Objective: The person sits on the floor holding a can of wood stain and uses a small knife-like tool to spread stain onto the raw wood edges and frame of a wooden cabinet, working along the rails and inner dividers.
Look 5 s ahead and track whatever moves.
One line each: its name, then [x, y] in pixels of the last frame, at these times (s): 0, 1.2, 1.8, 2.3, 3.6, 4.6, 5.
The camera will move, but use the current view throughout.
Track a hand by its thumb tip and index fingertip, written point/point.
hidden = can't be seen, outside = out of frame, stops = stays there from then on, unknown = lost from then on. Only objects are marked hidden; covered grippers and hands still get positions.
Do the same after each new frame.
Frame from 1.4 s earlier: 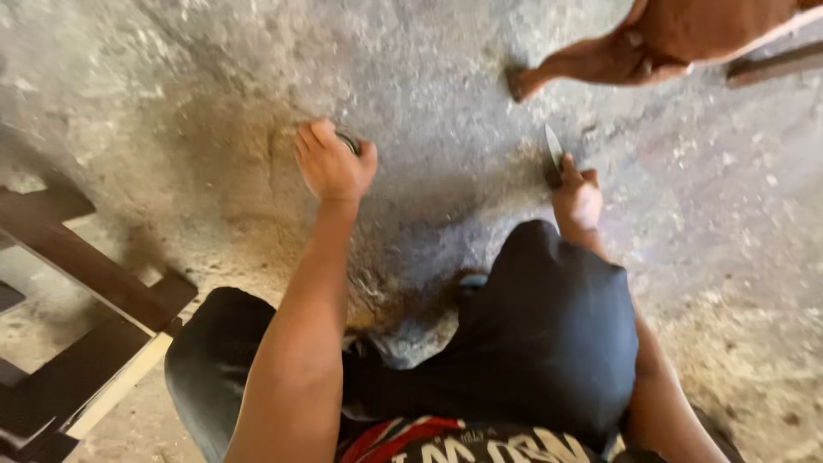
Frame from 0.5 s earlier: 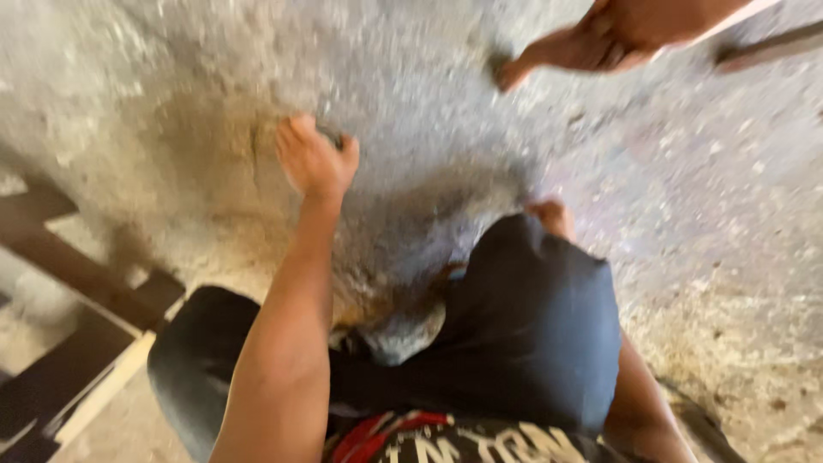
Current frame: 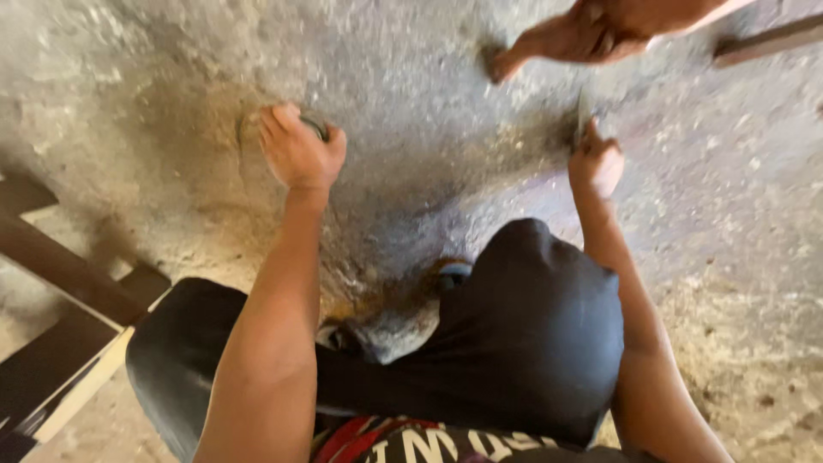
yellow can of wood stain: [311, 131] [311, 132] [312, 137] [316, 250] hidden hidden hidden
small round can lid: hidden hidden hidden [325, 224] hidden outside outside
left hand: [335, 104]/[292, 81] [331, 114]/[294, 94] [342, 110]/[287, 78] [367, 251]/[299, 194] unknown
right hand: [587, 116]/[591, 89] [578, 142]/[587, 117] [540, 212]/[565, 204] [655, 322]/[660, 326] unknown

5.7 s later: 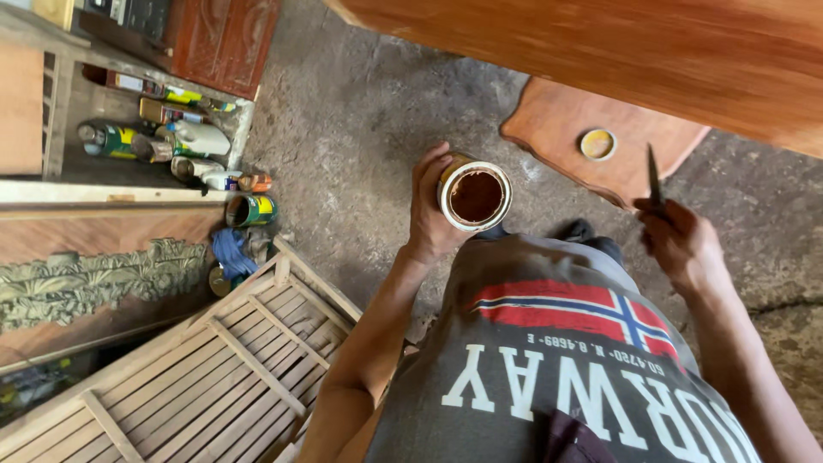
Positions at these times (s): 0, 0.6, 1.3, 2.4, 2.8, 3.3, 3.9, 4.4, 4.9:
yellow can of wood stain: [473, 194] [410, 172] [422, 175] [485, 156] [507, 150] [522, 154] [522, 139] [517, 102] outside
small knife: [656, 190] hidden hidden [486, 167] [504, 168] [528, 168] [559, 170] [573, 164] [657, 24]
left hand: [494, 205]/[446, 161] [427, 188]/[386, 143] [429, 196]/[397, 145] [495, 179]/[466, 113] [499, 178]/[490, 109] [515, 176]/[513, 106] [525, 170]/[505, 90] [518, 134]/[486, 45] outside
right hand: [649, 218]/[637, 209] [522, 219]/[497, 195] [434, 217]/[432, 206] [502, 187]/[501, 140] [514, 194]/[513, 169] [533, 187]/[532, 165] [590, 188]/[582, 177] [611, 193]/[606, 162] [685, 50]/[669, 20]

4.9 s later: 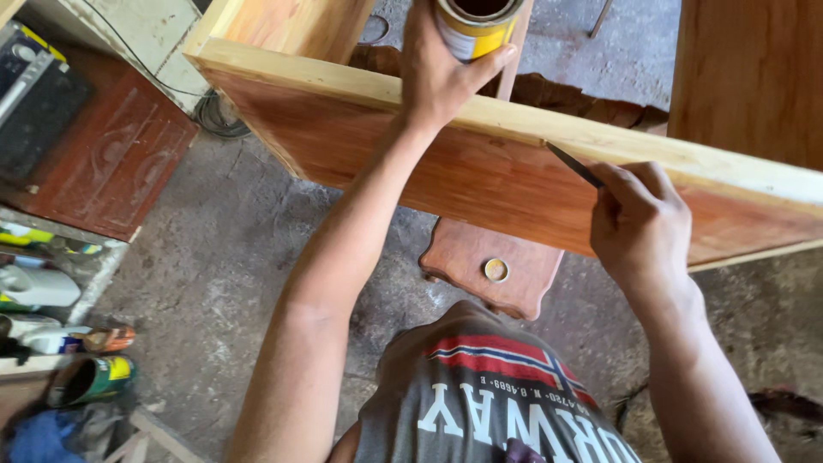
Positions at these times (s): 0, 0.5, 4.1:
yellow can of wood stain: [477, 22] [512, 25] [527, 37]
small knife: [589, 176] [566, 146] [592, 150]
left hand: [513, 44]/outside [529, 62]/outside [530, 71]/[491, 8]
right hand: [607, 190]/[597, 174] [577, 160]/[559, 146] [609, 172]/[596, 155]

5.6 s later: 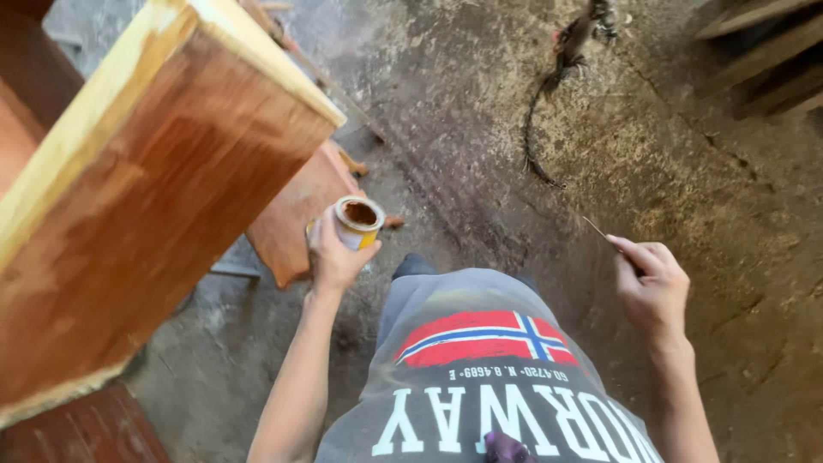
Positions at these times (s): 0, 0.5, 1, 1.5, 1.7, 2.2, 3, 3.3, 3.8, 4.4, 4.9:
yellow can of wood stain: [356, 223] outside outside outside [453, 21] [370, 184] [261, 300] [240, 306] [142, 294] outside outside
small knife: [604, 235] [682, 220] [687, 189] [706, 188] [697, 185] [461, 163] [295, 272] [241, 308] [187, 234] [114, 186] [86, 170]
left hand: [376, 245]/[344, 209] outside outside outside [474, 50]/outside [397, 195]/[333, 172] [287, 309]/[217, 299] [269, 314]/[196, 309] [182, 292]/[88, 310] outside outside
right hand: [622, 252]/[616, 236] [688, 241]/[693, 226] [683, 210]/[699, 193] [712, 204]/[717, 188] [706, 199]/[702, 183] [498, 161]/[477, 154] [294, 307]/[270, 301] [252, 302]/[237, 309] [200, 224]/[178, 218] [129, 181]/[104, 178] [109, 169]/[82, 171]

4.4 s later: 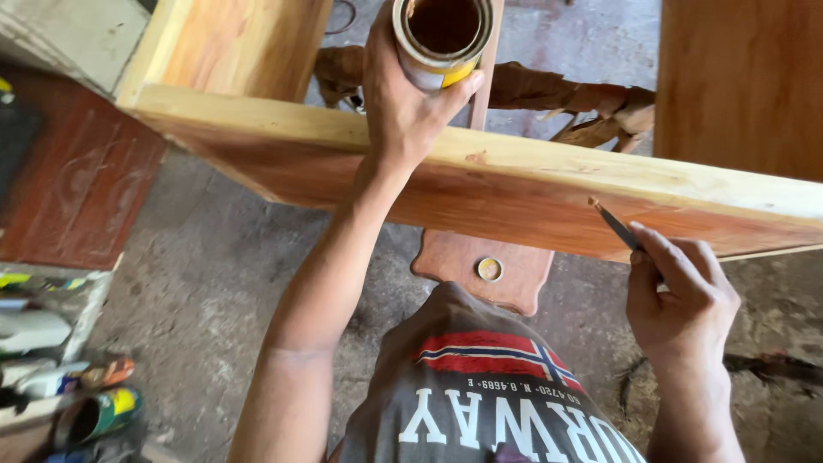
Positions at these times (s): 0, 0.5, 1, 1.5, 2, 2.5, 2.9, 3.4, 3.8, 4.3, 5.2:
yellow can of wood stain: [440, 39] [459, 59] [460, 62] [460, 65] [458, 64] [457, 63] [457, 56] [446, 58] [444, 58] stops
small knife: [626, 235] [628, 204] [616, 194] [654, 198] [610, 196] [646, 189] [642, 189] [676, 218] [701, 216] [745, 213] [789, 213]
left hand: [479, 71]/outside [488, 96]/[415, 20] [489, 93]/[418, 25] [489, 91]/[423, 25] [487, 92]/[425, 27] [489, 95]/[421, 28] [485, 97]/[416, 22] [481, 103]/[410, 33] stops
right hand: [647, 251]/[641, 231] [646, 226]/[634, 208] [636, 216]/[612, 200] [658, 206]/[637, 193] [619, 209]/[607, 191] [649, 203]/[637, 187] [646, 205]/[633, 185] [693, 253]/[677, 221] [709, 240]/[699, 212] [742, 232]/[728, 212] [798, 237]/[785, 215]

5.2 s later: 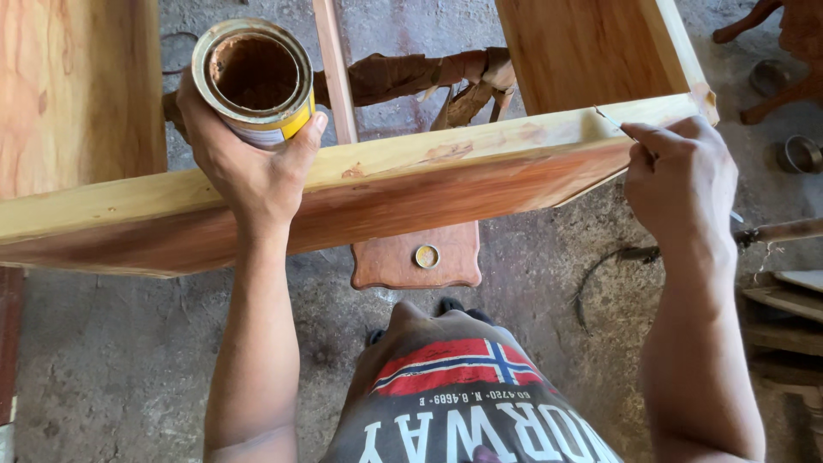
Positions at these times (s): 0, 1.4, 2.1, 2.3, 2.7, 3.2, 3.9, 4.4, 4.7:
yellow can of wood stain: [255, 82] [246, 82] [242, 85] [240, 85] [241, 85] [235, 83] stops
small knife: [622, 129] [626, 157] [657, 152] [649, 151] [640, 142] [647, 147] [636, 147] [638, 152] [647, 151]
left hand: [320, 114]/[213, 66] [310, 120]/[208, 74] [307, 129]/[212, 78] [306, 132]/[213, 80] [306, 128]/[211, 78] [298, 131]/[205, 77] [287, 137]/[195, 77] [292, 132]/[197, 75] [293, 130]/[198, 76]
right hand: [635, 146]/[620, 131] [646, 178]/[629, 158] [680, 168]/[662, 152] [665, 169]/[646, 155] [665, 152]/[647, 145] [666, 158]/[646, 146] [656, 163]/[638, 146] [655, 172]/[637, 154] [661, 172]/[645, 155]

